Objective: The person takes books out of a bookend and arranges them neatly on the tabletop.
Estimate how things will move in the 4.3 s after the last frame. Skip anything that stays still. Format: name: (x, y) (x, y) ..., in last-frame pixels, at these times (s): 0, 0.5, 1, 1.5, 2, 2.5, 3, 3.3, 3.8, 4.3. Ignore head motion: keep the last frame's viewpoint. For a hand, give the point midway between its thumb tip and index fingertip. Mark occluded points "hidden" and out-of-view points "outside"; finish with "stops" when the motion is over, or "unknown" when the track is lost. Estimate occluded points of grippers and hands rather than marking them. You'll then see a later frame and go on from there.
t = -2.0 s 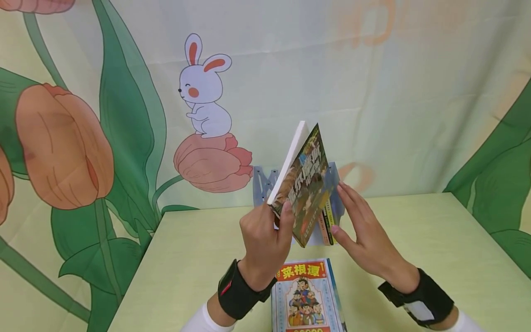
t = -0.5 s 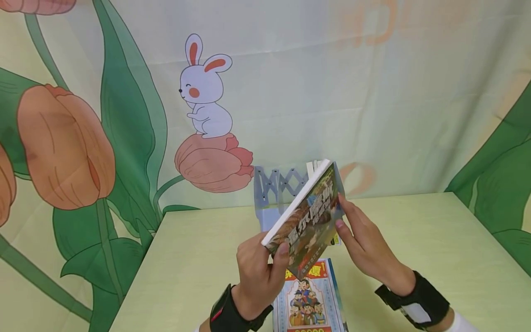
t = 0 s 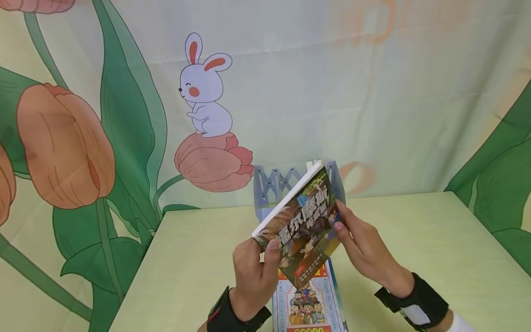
dark illustrated Sherlock Holmes book: (301, 227) (300, 236) (298, 243) (299, 248) (301, 253) (304, 263) (307, 275) (307, 281) (307, 285) (307, 288)
left hand: (269, 229) (263, 221) (260, 219) (255, 211) (256, 212) (258, 217) (262, 225) (264, 230) (264, 236) (264, 241)
right hand: (321, 208) (320, 217) (320, 222) (320, 229) (319, 228) (319, 235) (319, 243) (320, 248) (320, 253) (319, 257)

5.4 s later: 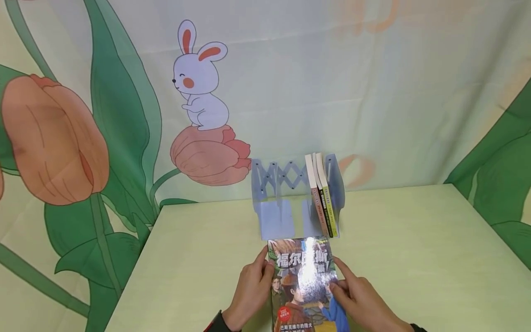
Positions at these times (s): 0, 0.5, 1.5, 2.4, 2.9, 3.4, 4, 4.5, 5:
left hand: (265, 242) (265, 245) (267, 250) (268, 251) (268, 253) (269, 251) (273, 253) (282, 250) (292, 243)
right hand: (316, 258) (315, 262) (316, 265) (316, 266) (316, 266) (314, 265) (316, 265) (313, 258) (322, 249)

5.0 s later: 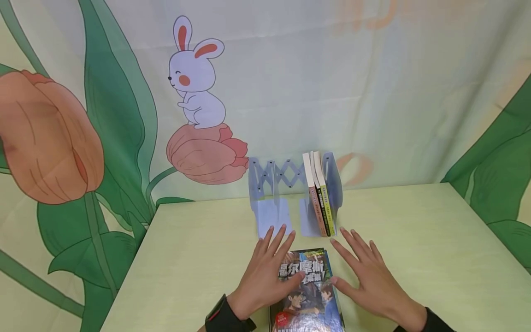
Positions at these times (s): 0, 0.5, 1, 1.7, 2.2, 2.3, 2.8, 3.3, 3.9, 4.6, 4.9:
right hand: (319, 248) (324, 243) (326, 242) (328, 240) unknown

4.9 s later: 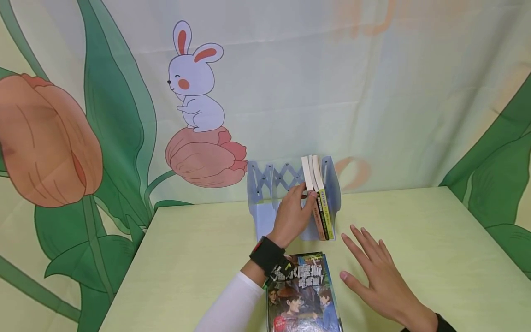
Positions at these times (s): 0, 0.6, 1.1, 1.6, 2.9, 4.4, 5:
peach and white book with tree picture: (312, 197) (312, 197) (312, 198) (311, 198) (310, 194) (308, 184) (307, 180)
left hand: (301, 184) (301, 186) (302, 187) (301, 183) (297, 179) (295, 167) (293, 164)

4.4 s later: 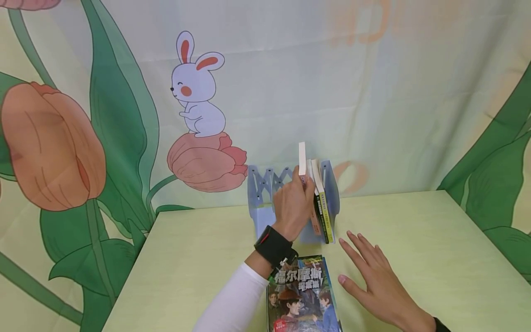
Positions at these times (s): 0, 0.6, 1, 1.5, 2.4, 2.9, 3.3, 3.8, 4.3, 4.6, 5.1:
peach and white book with tree picture: (307, 187) (306, 183) (305, 181) (304, 178) (301, 174) (299, 174) (297, 172) (292, 173) (288, 177) (286, 182) (284, 191)
left hand: (294, 171) (292, 168) (292, 165) (290, 162) (288, 159) (285, 159) (280, 159) (273, 161) (268, 168) (266, 179) (264, 186)
right hand: (325, 247) (324, 247) (324, 246) (324, 247) (324, 246) (324, 245) (324, 244) (325, 244) (327, 237) (327, 233) (326, 226)

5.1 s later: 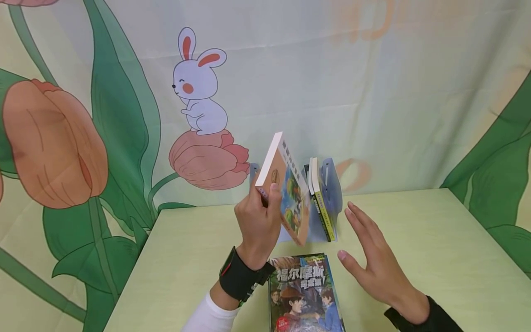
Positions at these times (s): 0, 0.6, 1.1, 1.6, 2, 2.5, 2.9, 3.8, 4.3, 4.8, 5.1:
peach and white book with tree picture: (286, 189) (286, 202) (290, 216) (292, 227) (292, 236) (293, 244) (295, 250) (297, 260) stops
left hand: (266, 184) (263, 190) (265, 200) (267, 209) (266, 215) (266, 221) (267, 227) (267, 235) (263, 230) (260, 224) (260, 222)
right hand: (329, 225) (326, 220) (322, 217) (319, 216) (315, 216) (311, 217) (309, 219) (308, 224) (308, 225) (312, 224) (314, 225)

